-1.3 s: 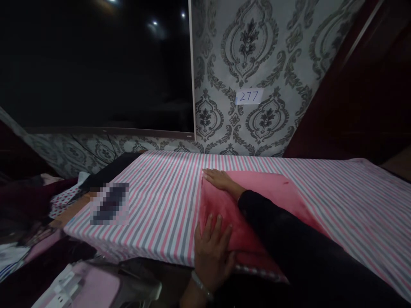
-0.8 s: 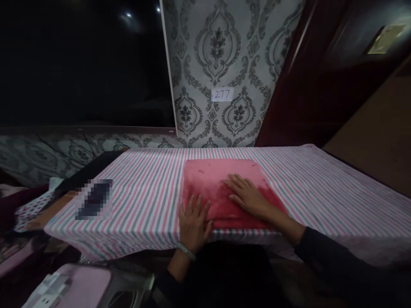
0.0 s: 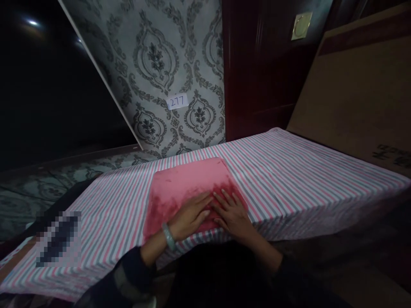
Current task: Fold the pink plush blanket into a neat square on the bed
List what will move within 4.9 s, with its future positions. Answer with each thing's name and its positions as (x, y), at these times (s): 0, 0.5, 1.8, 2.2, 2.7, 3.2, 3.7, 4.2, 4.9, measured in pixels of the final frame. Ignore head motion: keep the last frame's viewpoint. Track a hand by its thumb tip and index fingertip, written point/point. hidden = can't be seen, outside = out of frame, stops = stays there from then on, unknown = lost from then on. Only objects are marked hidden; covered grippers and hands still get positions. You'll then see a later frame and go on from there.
left hand: (207, 213)/(213, 200) (227, 190)/(235, 181) (207, 196)/(214, 185) (198, 174)/(200, 166) (196, 187)/(202, 179) (181, 181)/(184, 173) (168, 175)/(169, 170) (173, 204)/(178, 191) (163, 184)/(163, 174)
right hand: (213, 217)/(208, 203) (219, 217)/(214, 201) (206, 229)/(196, 215) (205, 231)/(196, 215) (190, 232)/(181, 216) (187, 243)/(173, 223) (183, 242)/(172, 222) (164, 251)/(155, 232) (163, 243)/(158, 224)

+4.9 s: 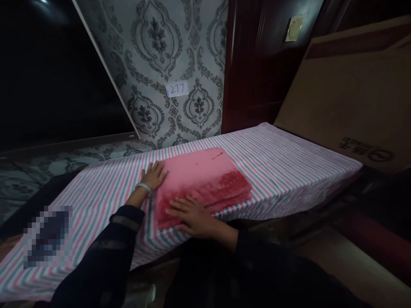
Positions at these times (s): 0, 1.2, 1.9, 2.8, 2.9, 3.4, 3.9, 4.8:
pink plush blanket: (198, 181) (201, 181) (202, 174) (200, 178) (200, 177) (200, 181) (200, 175) (201, 177)
left hand: (167, 172)/(165, 163) (165, 225)/(171, 203) (155, 197)/(160, 182) unknown
right hand: (176, 225)/(169, 208) (246, 199)/(236, 182) (248, 173)/(239, 165) (219, 148)/(218, 148) (219, 150)/(218, 150) (212, 146)/(213, 140) (222, 153)/(219, 155) (233, 175)/(233, 173)

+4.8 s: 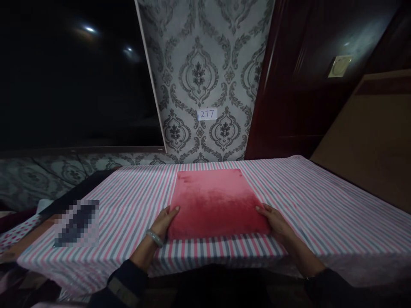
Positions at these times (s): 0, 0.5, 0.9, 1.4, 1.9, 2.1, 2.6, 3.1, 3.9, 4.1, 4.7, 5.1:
left hand: (183, 207)/(181, 207) (173, 192)/(167, 189) (198, 172)/(194, 168) (199, 178)/(194, 176) (199, 177)/(197, 171) (200, 180)/(202, 175) (192, 176)/(191, 175) (187, 175)/(187, 178) (185, 175)/(187, 178) (184, 175)/(187, 178) (185, 173)/(179, 170) (214, 215)/(210, 197)
right hand: (252, 210)/(253, 208) (262, 195)/(261, 190) (227, 169)/(228, 164) (225, 179)/(226, 175) (212, 176)/(207, 170) (208, 181)/(203, 176) (229, 176)/(229, 173) (231, 174)/(234, 171) (235, 174)/(237, 172) (235, 174)/(239, 172) (233, 175)/(237, 169) (218, 207)/(214, 195)

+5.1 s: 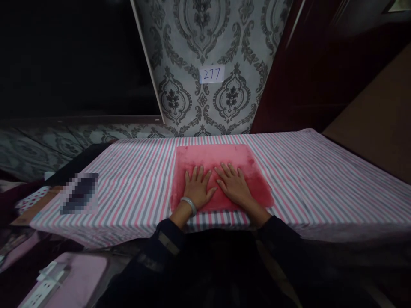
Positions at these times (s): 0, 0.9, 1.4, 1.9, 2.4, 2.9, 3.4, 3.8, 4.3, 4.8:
left hand: (214, 187)/(210, 170) (184, 188)/(181, 175) (217, 196)/(216, 180) (181, 196)/(181, 182) (213, 203)/(213, 185) (202, 204)/(202, 185) (194, 193)/(193, 176) (226, 186)/(223, 172) (188, 185)/(182, 172) (211, 171)/(210, 160)
right hand: (218, 179)/(214, 168) (251, 181)/(249, 170) (223, 194)/(219, 180) (256, 194)/(254, 178) (218, 203)/(214, 186) (236, 201)/(232, 185) (254, 185)/(251, 170) (232, 177)/(230, 166) (233, 177)/(231, 166) (215, 171)/(211, 160)

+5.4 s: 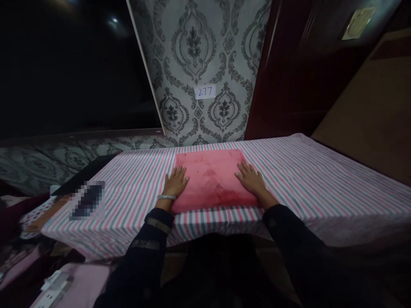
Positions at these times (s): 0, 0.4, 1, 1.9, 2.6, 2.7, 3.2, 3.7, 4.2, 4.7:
pink plush blanket: (213, 178) (213, 178) (213, 178) (213, 178) (213, 178) (213, 178) (213, 178) (213, 178) (212, 160) (215, 171)
left hand: (187, 177)/(185, 169) (190, 185)/(189, 175) (211, 201)/(209, 185) (177, 211)/(182, 189) (169, 212)/(181, 188) (168, 210)/(180, 187) (172, 204)/(178, 182) (177, 198)/(181, 182) (169, 156)/(170, 152) (179, 147)/(177, 156)
right hand: (237, 173)/(237, 165) (246, 181)/(245, 171) (228, 196)/(226, 183) (254, 203)/(254, 181) (262, 197)/(254, 178) (262, 195)/(253, 178) (257, 192)/(247, 177) (252, 189)/(245, 178) (253, 146)/(251, 143) unknown

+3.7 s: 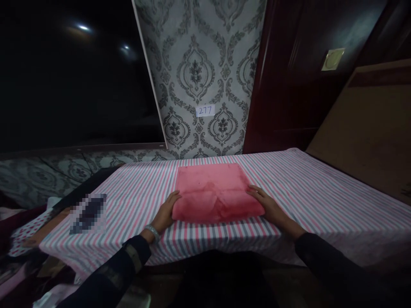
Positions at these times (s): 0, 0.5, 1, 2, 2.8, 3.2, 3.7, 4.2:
pink plush blanket: (215, 192) (214, 174) (216, 184) (217, 191) stops
left hand: (179, 211)/(183, 195) (173, 170)/(174, 166) (182, 161)/(180, 169) (189, 174)/(185, 176) (188, 171)/(182, 166) (198, 167)/(196, 163) (198, 169)/(197, 168) (198, 176)/(194, 168)
right hand: (253, 203)/(245, 191) (251, 162)/(249, 159) unknown

